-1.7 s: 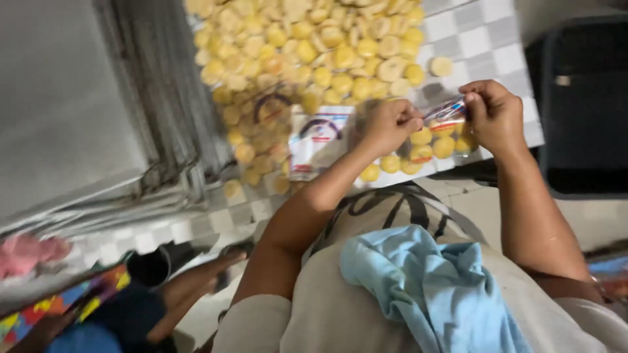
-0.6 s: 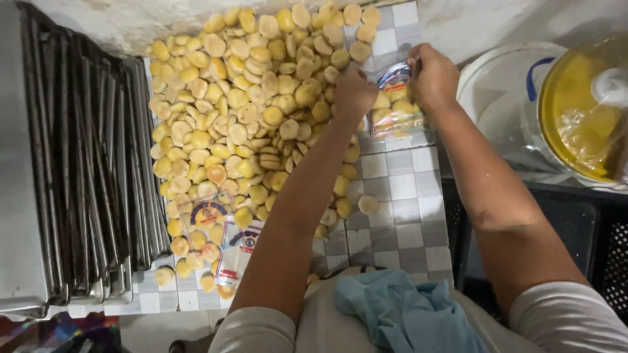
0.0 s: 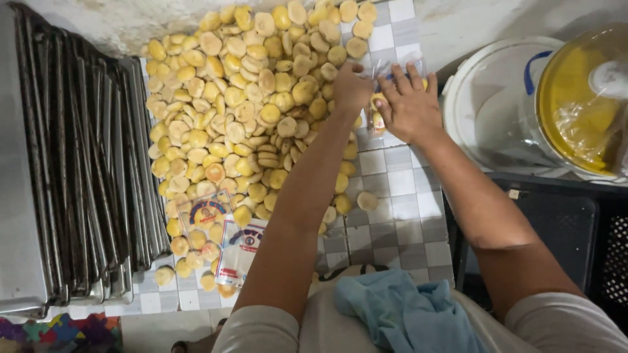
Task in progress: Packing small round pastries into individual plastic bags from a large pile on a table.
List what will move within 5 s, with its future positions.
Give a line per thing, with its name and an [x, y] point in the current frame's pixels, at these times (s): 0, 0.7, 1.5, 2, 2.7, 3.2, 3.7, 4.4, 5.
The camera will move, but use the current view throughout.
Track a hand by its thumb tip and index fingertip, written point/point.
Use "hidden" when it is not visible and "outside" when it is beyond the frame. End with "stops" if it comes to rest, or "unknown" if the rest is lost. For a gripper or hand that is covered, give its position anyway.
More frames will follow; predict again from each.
clear printed plastic bag: [207, 224] [207, 224] [207, 225] [230, 272] [243, 262] [238, 267] [234, 271] [241, 263] [237, 267]
stack of printed plastic bags: [240, 253] [240, 253] [243, 265] [231, 276] [222, 283] stops
round yellow pastry: [367, 201] [367, 201] [263, 261] [257, 248] [245, 240] [246, 235] [244, 238] [243, 266] [244, 263]
round yellow pastry: hidden hidden hidden hidden [274, 280] [274, 280] [274, 280] [281, 274] [245, 279]
left hand: [365, 79]/[364, 73] [354, 207]/[349, 182] [226, 223]/[215, 219] [256, 317]/[234, 258] [242, 243]/[232, 244] [240, 246]/[229, 249] [235, 255]/[220, 258] [222, 235]/[236, 225] [223, 235]/[239, 233]
right hand: [377, 100]/[380, 74] [372, 190]/[378, 152] [258, 265]/[260, 251] [264, 244]/[264, 243] [250, 241]/[249, 227] [254, 230]/[252, 229] [256, 232]/[249, 229] [294, 274]/[294, 253] [231, 249]/[220, 246]

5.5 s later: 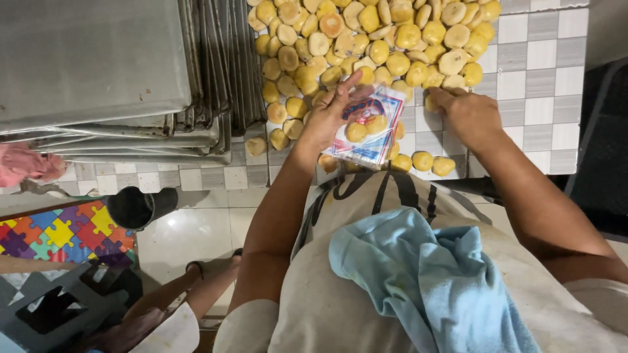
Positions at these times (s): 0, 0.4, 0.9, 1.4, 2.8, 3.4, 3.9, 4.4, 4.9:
clear printed plastic bag: [366, 125] [369, 127] [364, 123] [360, 89] [350, 67] [358, 69] [357, 67] [365, 72] [365, 84]
round yellow pastry: [376, 125] [379, 127] [374, 123] [372, 101] hidden hidden hidden hidden hidden
round yellow pastry: [356, 131] [359, 136] [354, 132] [350, 112] hidden hidden hidden hidden hidden
round yellow pastry: [434, 102] [415, 71] [352, 93] [349, 71] hidden hidden hidden hidden hidden
left hand: [342, 87]/[359, 73] [352, 94]/[363, 76] [329, 83]/[344, 62] [326, 76]/[344, 51] [355, 83]/[348, 62] [358, 79]/[359, 69] [369, 108]/[349, 80] [372, 109]/[357, 87] [363, 101]/[350, 96]
right hand: [449, 108]/[435, 88] [425, 73]/[427, 71] [360, 70]/[366, 70] [373, 77]/[374, 80] [371, 97]/[365, 63] [374, 91]/[372, 62] [367, 83]/[361, 62] [379, 89]/[370, 69] [378, 99]/[371, 95]

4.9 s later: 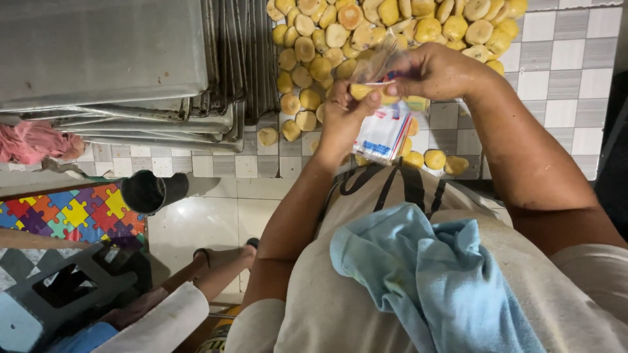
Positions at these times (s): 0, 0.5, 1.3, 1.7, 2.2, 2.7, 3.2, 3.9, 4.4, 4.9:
clear printed plastic bag: [381, 78] [366, 69] [390, 95] [393, 99] [396, 98] [392, 98] [397, 105] [396, 100] stops
round yellow pastry: [435, 159] [435, 159] [434, 159] [448, 103] [430, 55] [429, 62] [423, 72] [422, 82] [407, 96] [410, 96]
round yellow pastry: [456, 165] [456, 165] [456, 165] [456, 165] [456, 165] [456, 165] [456, 165] [456, 165] [456, 118] [424, 48]
left hand: [378, 95]/[364, 89] [367, 87]/[366, 79] [385, 97]/[383, 100] [382, 99]/[383, 98] [386, 105]/[380, 104] [381, 102]/[376, 100] [376, 102]/[387, 108] [379, 98]/[383, 90] [376, 88]/[390, 79] [379, 89]/[393, 83]
right hand: [392, 94]/[385, 90] [387, 97]/[377, 74] [425, 180]/[423, 151] [441, 116]/[447, 84] [431, 64]/[430, 42] [434, 69]/[437, 51] [428, 74]/[428, 65] [428, 80]/[423, 76] [459, 128]/[461, 118] [430, 50]/[422, 43]

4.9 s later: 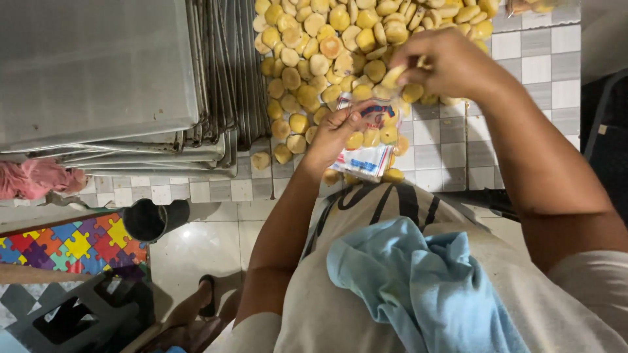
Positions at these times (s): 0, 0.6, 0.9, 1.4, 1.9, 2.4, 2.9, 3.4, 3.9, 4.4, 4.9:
clear printed plastic bag: [374, 120] [365, 114] [367, 115] [367, 115] [374, 123] [374, 131] [369, 145] [370, 141] [373, 140] [372, 135] [368, 117]
round yellow pastry: [394, 76] [360, 117] [363, 117] [365, 117] [368, 125] [364, 128] hidden hidden hidden hidden hidden
round yellow pastry: hidden hidden [466, 89] [371, 70] [372, 81] [350, 112] hidden hidden hidden hidden hidden
left hand: [361, 113]/[374, 107] [348, 107]/[360, 97] [346, 108]/[355, 97] [353, 114]/[362, 100] [359, 131]/[345, 85] [360, 123]/[333, 86] [353, 129]/[349, 114] [352, 134]/[353, 116] [348, 140]/[353, 126] [350, 126]/[350, 107] [350, 106]/[345, 112]
right hand: [403, 77]/[395, 71] [450, 67]/[448, 54] [464, 92]/[469, 80] [381, 74]/[371, 65] [380, 79]/[367, 71] [356, 110]/[355, 106] [365, 157]/[360, 119] [364, 138]/[363, 121] [367, 145]/[368, 122] [364, 129]/[367, 119] [386, 107]/[378, 85]

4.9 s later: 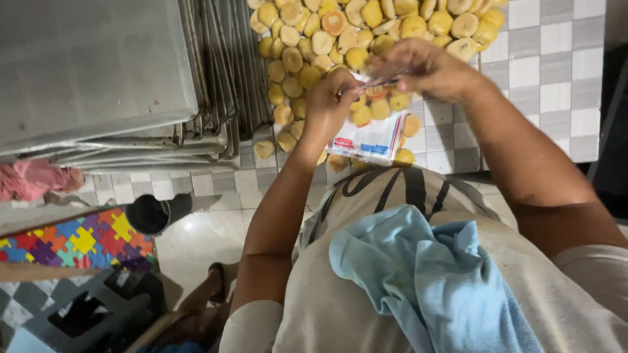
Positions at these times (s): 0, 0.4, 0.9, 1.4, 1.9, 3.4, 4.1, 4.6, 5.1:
clear printed plastic bag: [378, 100] [435, 98] outside outside outside outside stops
clear printed plastic bag: hidden hidden hidden hidden hidden [380, 101] [382, 110] [384, 108] [383, 114]
round yellow pastry: hidden hidden hidden hidden hidden hidden [414, 45] [421, 39] [401, 67]
left hand: [358, 88]/[352, 96] [407, 79]/[405, 86] outside outside outside [362, 98]/[340, 68] [352, 92]/[350, 67] [364, 84]/[359, 58] [376, 95]/[370, 96]
right hand: [397, 87]/[388, 63] [431, 72]/[422, 79] outside outside outside [459, 55]/[456, 34] [421, 40]/[420, 37] [419, 49]/[420, 23] [404, 77]/[397, 59]

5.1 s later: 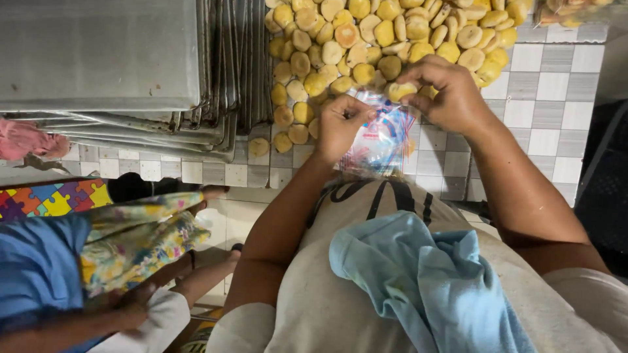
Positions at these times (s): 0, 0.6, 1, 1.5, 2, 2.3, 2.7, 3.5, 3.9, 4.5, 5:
clear printed plastic bag: [378, 132] [371, 134] [373, 134] [372, 139] [373, 138] [373, 137] [369, 138] [383, 69] [376, 75] [362, 88] [371, 85]
round yellow pastry: [401, 91] [388, 118] [390, 121] [385, 130] [385, 130] [386, 130] hidden hidden hidden hidden hidden
round yellow pastry: hidden hidden [429, 101] [370, 131] [369, 134] [371, 134] hidden hidden hidden hidden hidden
round yellow pastry: hidden hidden hidden hidden [361, 77] [370, 110] [374, 129] hidden hidden hidden hidden
left hand: [375, 112]/[369, 112] [364, 106]/[374, 103] [363, 108]/[371, 105] [360, 110]/[370, 102] [358, 111]/[370, 104] [361, 109]/[370, 102] [361, 116]/[367, 95] [386, 119]/[382, 112] [365, 110]/[370, 105] [345, 99]/[347, 99] [351, 104]/[349, 99]
right hand: [403, 101]/[400, 83] [395, 118]/[386, 101] [427, 118]/[436, 89] [379, 109]/[369, 108] [362, 91]/[371, 79] [381, 109]/[369, 102] [382, 83]/[384, 72] [404, 82]/[387, 75] [388, 79]/[387, 89] [364, 107]/[370, 99] [364, 117]/[369, 84]

